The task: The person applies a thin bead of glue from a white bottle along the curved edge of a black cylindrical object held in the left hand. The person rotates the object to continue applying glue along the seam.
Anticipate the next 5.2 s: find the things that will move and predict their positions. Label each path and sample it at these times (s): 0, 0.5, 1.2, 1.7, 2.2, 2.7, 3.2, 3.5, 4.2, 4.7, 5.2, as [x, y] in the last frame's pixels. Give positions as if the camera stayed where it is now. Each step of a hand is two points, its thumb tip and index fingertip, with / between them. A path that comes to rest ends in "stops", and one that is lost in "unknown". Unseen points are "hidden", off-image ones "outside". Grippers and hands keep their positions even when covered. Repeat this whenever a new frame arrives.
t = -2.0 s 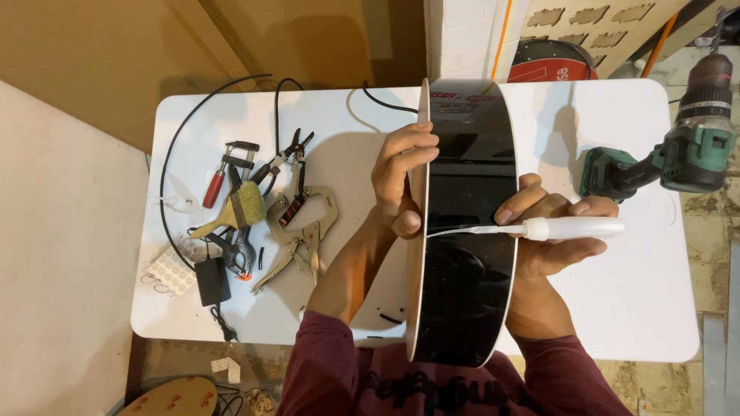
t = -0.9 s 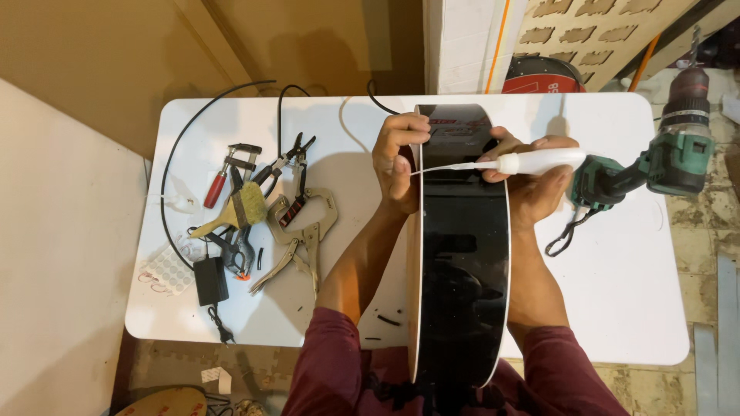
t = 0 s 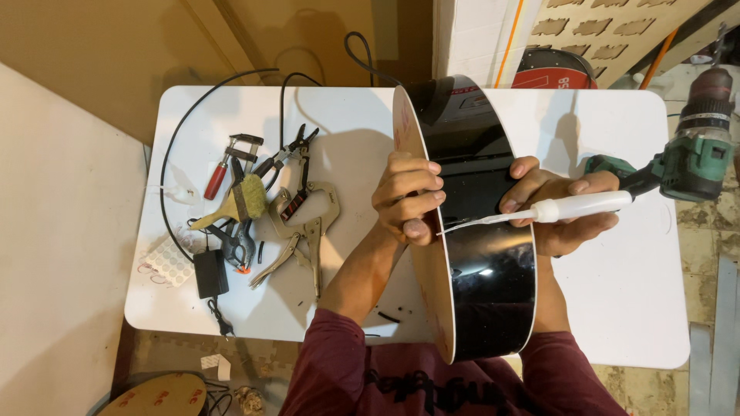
black cylindrical housing with cable: [472, 220] [473, 222] [473, 230] [475, 230] [476, 238] [480, 251] [474, 237] [460, 208] [459, 216] [461, 237] [468, 249]
white glue bottle: [575, 206] [569, 230] [569, 188] [573, 190] [576, 214] [563, 174] [568, 172] [560, 185] [557, 224] [569, 208] [545, 160]
left hand: [413, 228]/[438, 198] [410, 198]/[433, 158] [432, 286]/[446, 246] [432, 287]/[449, 247] [408, 193]/[435, 161] [413, 221]/[441, 187] [434, 244]/[441, 157] [433, 273]/[434, 176] [409, 261]/[428, 188] [404, 238]/[430, 186] [410, 269]/[435, 191]
right hand: [611, 220]/[572, 193] [604, 248]/[572, 218] [604, 209]/[546, 185] [612, 209]/[578, 178] [614, 230]/[580, 200] [598, 191]/[564, 164] [608, 185]/[567, 163] [598, 192]/[558, 174] [596, 233]/[556, 210] [607, 228]/[575, 194] [582, 183]/[549, 146]

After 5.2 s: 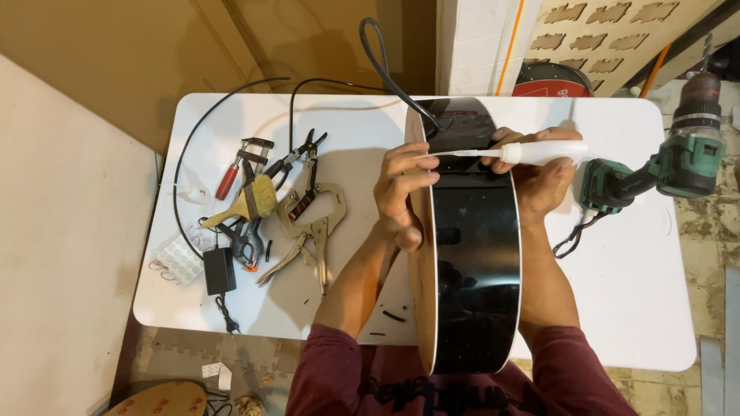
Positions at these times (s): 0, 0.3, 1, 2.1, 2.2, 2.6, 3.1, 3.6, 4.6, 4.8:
black cylindrical housing with cable: [468, 235] [467, 244] [459, 214] [455, 216] [457, 218] [459, 215] [458, 212] [458, 212] [458, 206] [456, 204]
white glue bottle: [539, 153] [551, 172] [541, 169] [575, 215] [576, 225] [573, 228] [573, 229] [572, 229] [580, 246] [575, 254]
left hand: [415, 250]/[437, 181] [412, 209]/[429, 153] [422, 219]/[438, 121] [435, 262]/[425, 179] [436, 271]/[430, 190] [434, 272]/[430, 194] [437, 281]/[433, 195] [437, 280]/[434, 194] [439, 257]/[433, 170] [442, 254]/[434, 165]
right hand: [573, 172]/[542, 140] [584, 191]/[556, 158] [568, 191]/[543, 159] [600, 226]/[589, 196] [602, 237]/[589, 209] [602, 241]/[587, 215] [601, 242]/[586, 216] [603, 242]/[585, 216] [611, 269]/[593, 233] [605, 278]/[593, 241]

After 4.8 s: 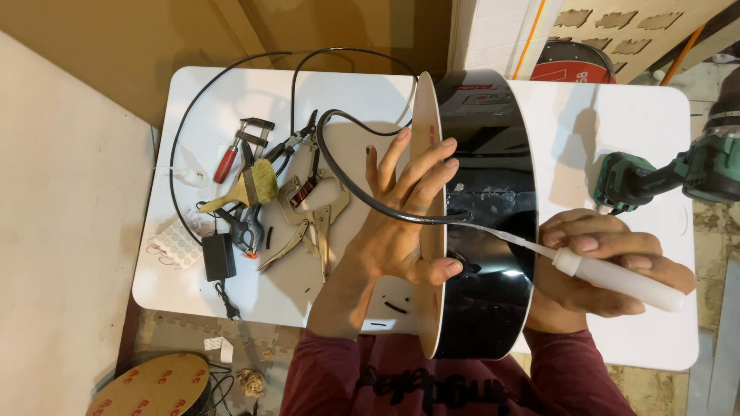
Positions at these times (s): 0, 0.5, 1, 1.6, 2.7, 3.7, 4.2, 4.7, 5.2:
white glue bottle: [610, 277] [613, 217] [609, 202] [598, 169] [606, 167] [601, 225] [600, 223] [597, 225] [597, 229]
left hand: [460, 268]/[455, 168] [459, 280]/[436, 184] [462, 287]/[420, 209] [461, 290]/[419, 210] [462, 288]/[423, 203] [466, 255]/[435, 144] [464, 253]/[433, 141] stops
right hand: [644, 308]/[632, 264] [650, 232]/[634, 196] [642, 208]/[620, 182] [632, 167]/[595, 150] [639, 166]/[608, 149] [626, 247]/[621, 209] [627, 237]/[621, 204] [621, 241]/[619, 207] [623, 251]/[615, 212]

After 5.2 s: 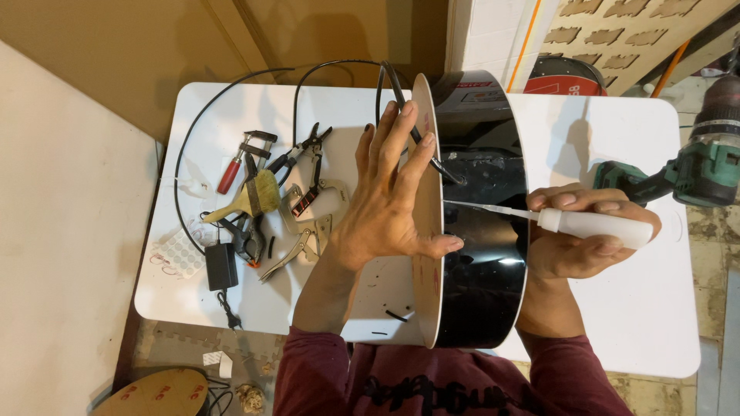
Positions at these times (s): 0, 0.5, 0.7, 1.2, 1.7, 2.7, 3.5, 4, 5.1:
white glue bottle: [590, 226] [589, 228] [589, 230] [587, 228] [588, 230] [585, 215] [584, 212] stops
left hand: [462, 247]/[431, 140] [464, 246]/[432, 136] [464, 244]/[432, 135] [463, 244]/[432, 131] [463, 257]/[427, 126] [462, 252]/[424, 121] [460, 237]/[419, 109] [462, 251]/[426, 129] [459, 244]/[426, 121]
right hand: [615, 245]/[606, 211] [615, 245]/[606, 214] [614, 247]/[606, 215] [614, 244]/[605, 213] [615, 247]/[607, 212] [611, 226]/[606, 203] [613, 219]/[605, 200] stops

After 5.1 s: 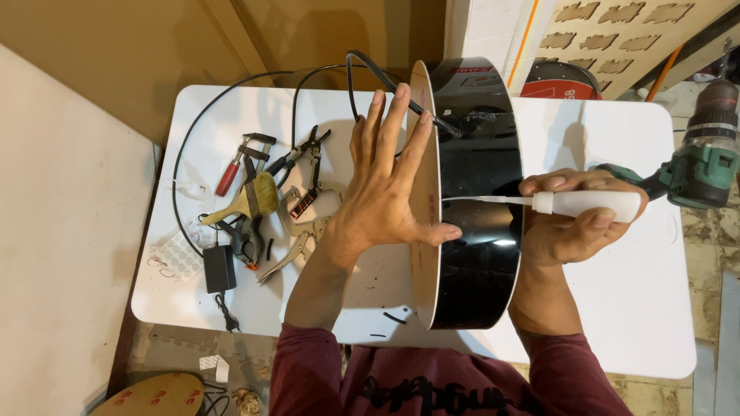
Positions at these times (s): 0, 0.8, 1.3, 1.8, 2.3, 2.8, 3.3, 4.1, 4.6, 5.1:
white glue bottle: [580, 205] [581, 201] [581, 209] [583, 210] [584, 206] [580, 210] [583, 209] [579, 206] [581, 204] [595, 192]
left hand: [459, 240]/[426, 118] [460, 236]/[427, 114] [460, 241]/[435, 118] [460, 246]/[448, 130] [460, 252]/[442, 129] [462, 247]/[440, 123] [460, 241]/[438, 119] [460, 229]/[436, 114] [460, 233]/[437, 131] [468, 221]/[437, 130]
right hand: [608, 210]/[601, 194] [607, 206]/[596, 192] [609, 218]/[602, 200] [611, 217]/[601, 199] [609, 210]/[601, 196] [605, 215]/[600, 203] [607, 215]/[601, 199] [603, 210]/[595, 198] [607, 212]/[598, 192] [621, 207]/[614, 178]

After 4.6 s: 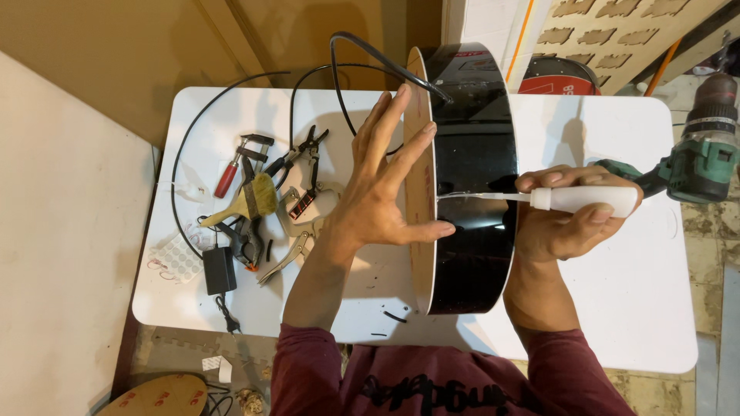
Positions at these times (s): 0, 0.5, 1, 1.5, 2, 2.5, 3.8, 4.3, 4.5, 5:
white glue bottle: [578, 200] [592, 188] [588, 187] [579, 208] [574, 205] [570, 202] [569, 194] [573, 194] [566, 194] [566, 190]
left hand: [457, 231]/[432, 129] [465, 219]/[431, 128] [476, 269]/[442, 164] [467, 248]/[428, 143] [467, 248]/[428, 142] [466, 244]/[425, 138] [466, 235]/[430, 145] [465, 228]/[431, 138] [464, 228]/[431, 138] [463, 221]/[430, 135]
right hand: [604, 208]/[595, 188] [618, 203]/[611, 173] [617, 205]/[604, 173] [612, 223]/[588, 192] [605, 214]/[593, 190] [600, 210]/[583, 187] [596, 201]/[584, 180] [598, 201]/[587, 181] [594, 198]/[583, 177] [593, 194]/[584, 174]

